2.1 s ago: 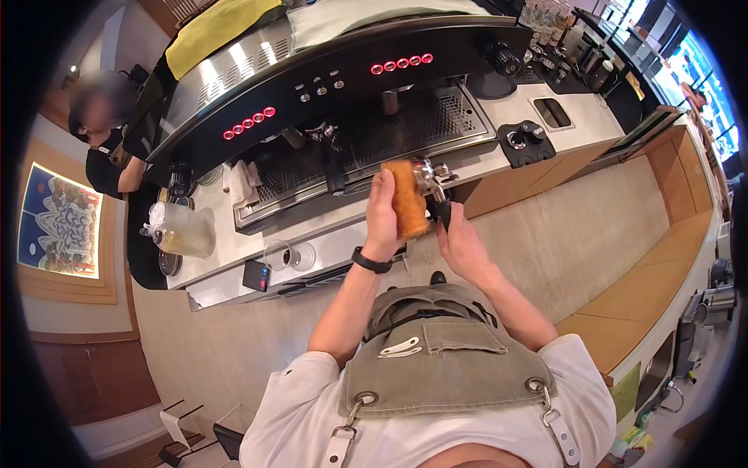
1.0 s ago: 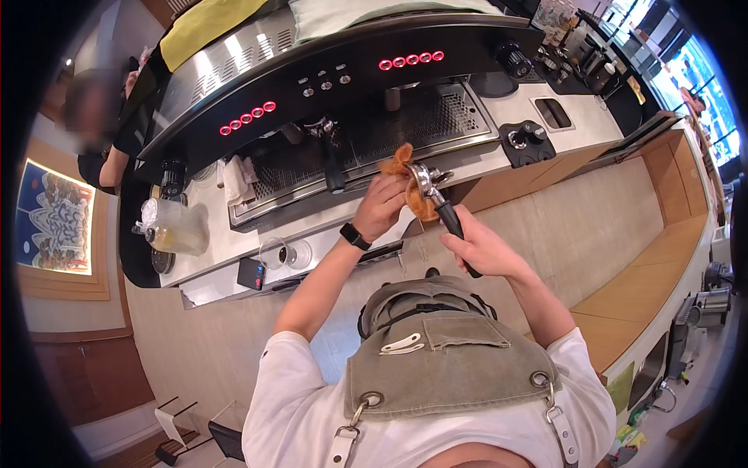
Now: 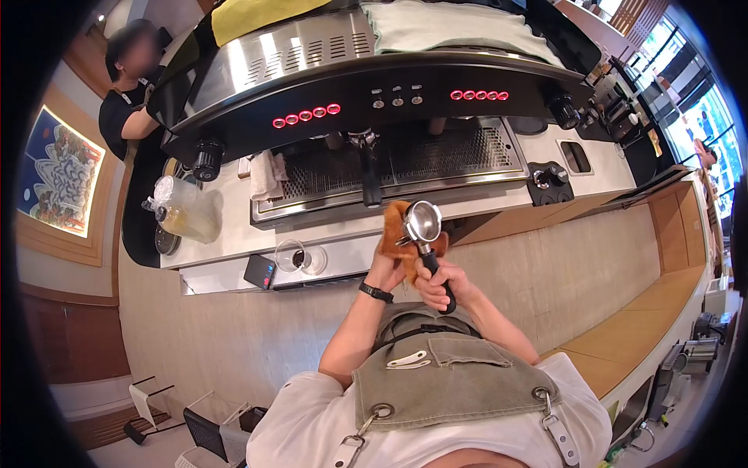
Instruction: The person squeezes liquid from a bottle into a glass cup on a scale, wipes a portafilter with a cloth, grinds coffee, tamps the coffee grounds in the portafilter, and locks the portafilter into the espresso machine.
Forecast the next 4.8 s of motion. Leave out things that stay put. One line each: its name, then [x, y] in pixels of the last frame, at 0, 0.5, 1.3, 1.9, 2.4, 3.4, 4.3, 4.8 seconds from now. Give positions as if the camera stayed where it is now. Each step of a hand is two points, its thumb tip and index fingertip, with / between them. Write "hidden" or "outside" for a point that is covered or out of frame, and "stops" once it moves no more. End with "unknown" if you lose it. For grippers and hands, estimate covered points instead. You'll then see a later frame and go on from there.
orange cloth: [395, 234] [373, 257] [384, 268] [416, 245] stops
black-handled steel portafilter: [427, 238] [421, 168] [408, 155] [408, 155] hidden hidden hidden hidden
dark translucent dosing cup: hidden hidden hidden [603, 110] [603, 111] [549, 77] [540, 72] [541, 72]
left hand: [391, 227]/[408, 222] [355, 250]/[368, 239] [362, 258]/[375, 249] [361, 256]/[349, 252] [545, 217]/[541, 218] [541, 87]/[527, 83] [536, 79]/[519, 69] [536, 79]/[520, 68]
right hand: [434, 281]/[431, 275] [417, 200]/[427, 201] [422, 211]/[433, 199] [482, 244]/[481, 234] [600, 124]/[602, 113] [569, 74]/[566, 62] [564, 25]/[563, 21] [552, 20]/[550, 15]

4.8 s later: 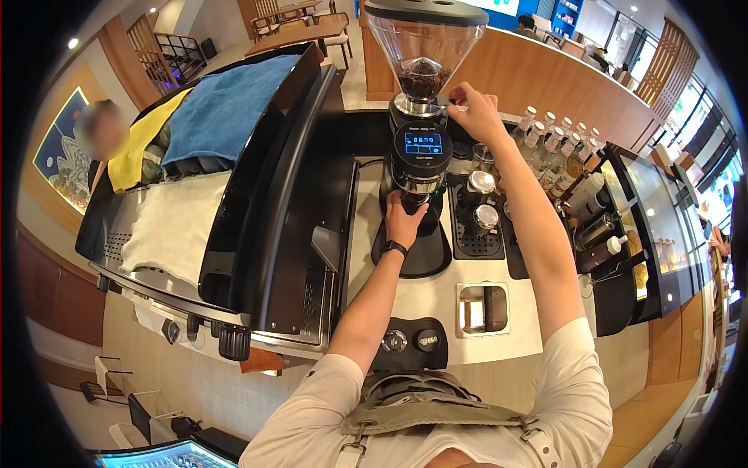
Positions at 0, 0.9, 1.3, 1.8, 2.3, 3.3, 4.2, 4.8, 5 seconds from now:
right hand: [449, 107]/[455, 97] [561, 253]/[538, 281] [467, 396]/[475, 393] [469, 372]/[460, 385] [523, 327]/[525, 325] [527, 309]/[531, 301] [528, 300]/[533, 291] [524, 304]/[530, 295] [521, 307]/[528, 298]

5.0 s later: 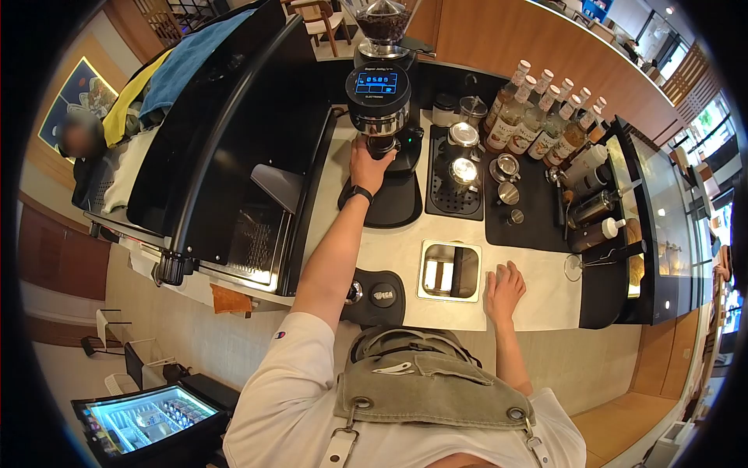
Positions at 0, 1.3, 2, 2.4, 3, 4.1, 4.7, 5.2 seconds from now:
black-handled steel portafilter: hidden hidden hidden hidden [187, 254] [189, 310] [229, 329] [337, 342]
dark translucent dosing cup: [379, 146] [380, 145] [385, 171] [494, 294] [527, 307] [223, 321] [255, 345] [331, 337]
left hand: [393, 151]/[371, 137] [394, 151]/[372, 136] [398, 180]/[373, 168] [498, 312]/[491, 280] [232, 292]/[232, 287] [189, 316]/[183, 309] [229, 338]/[223, 329] [343, 353]/[339, 352]
right hand: [493, 276]/[503, 267] [502, 273]/[511, 264] [496, 275]/[504, 267] [481, 303]/[498, 283] [515, 305]/[532, 301] [216, 329]/[226, 309] [244, 349]/[255, 331] [326, 345]/[336, 332]

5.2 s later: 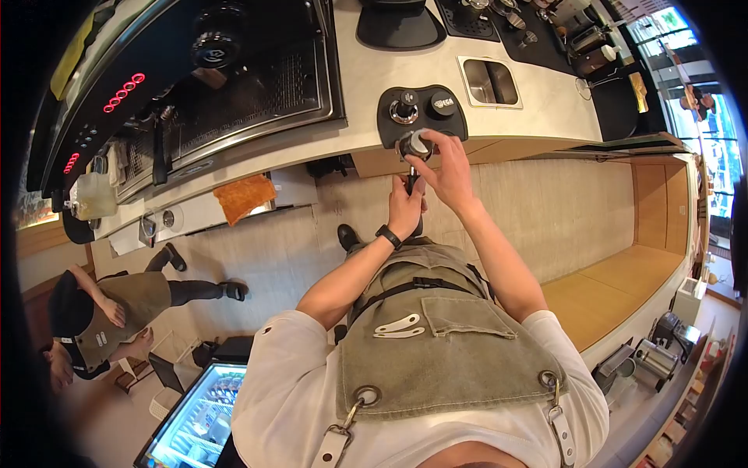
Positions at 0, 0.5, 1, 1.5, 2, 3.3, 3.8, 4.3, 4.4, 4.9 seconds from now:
black-handled steel portafilter: [413, 165] [413, 160] [410, 159] [406, 161] [407, 161] [412, 154] stops
dark translucent dosing cup: [418, 145] [417, 139] [414, 139] [409, 142] [411, 141] [558, 45] [531, 57] [527, 43] stops
right hand: [412, 160]/[426, 133] [412, 155]/[421, 133] [433, 130]/[457, 91] [408, 153]/[409, 123] [409, 154]/[411, 122] [552, 47]/[571, 32] [519, 58]/[534, 51] [519, 52]/[530, 36] [518, 51]/[528, 33] [466, 135]/[474, 110]

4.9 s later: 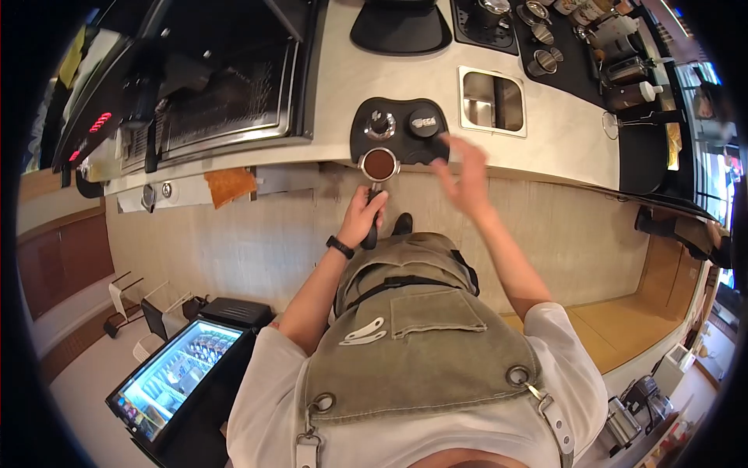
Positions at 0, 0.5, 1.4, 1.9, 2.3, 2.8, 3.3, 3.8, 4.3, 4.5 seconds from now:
round black coffee distributor: [423, 123] [423, 123] [423, 123] [419, 131] [372, 164] [370, 164] [374, 163] [377, 160] [373, 163] [415, 135]
right hand: [436, 165]/[450, 138] [364, 187]/[383, 144] [433, 164]/[445, 141] [407, 144]/[412, 116] [367, 182]/[362, 151] [367, 183]/[360, 152] [382, 183]/[372, 154] [365, 172]/[385, 148] [376, 182]/[366, 150] [410, 151]/[404, 119]

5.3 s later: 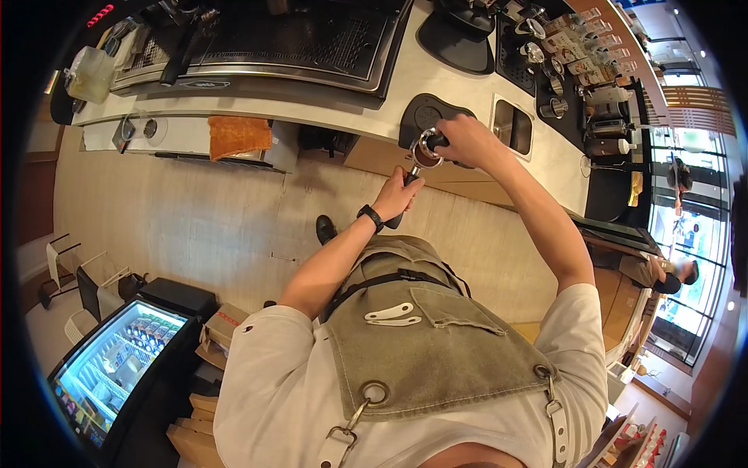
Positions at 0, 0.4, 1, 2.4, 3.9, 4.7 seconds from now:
black-handled steel portafilter: [421, 163] [417, 166] [417, 166] [420, 165] [410, 171] [370, 262]
steel tamper with black handle: [431, 143] [427, 151] [426, 151] [429, 151] [441, 117] [449, 143]
left hand: [423, 179]/[409, 182] [423, 179]/[409, 180] [422, 180]/[408, 181] [423, 180]/[408, 179] [410, 192]/[397, 195] [373, 283]/[360, 279]
right hand: [442, 147]/[448, 136] [438, 160]/[443, 145] [435, 160]/[441, 145] [427, 157]/[443, 151] [444, 117]/[455, 107] [390, 226]/[392, 225]

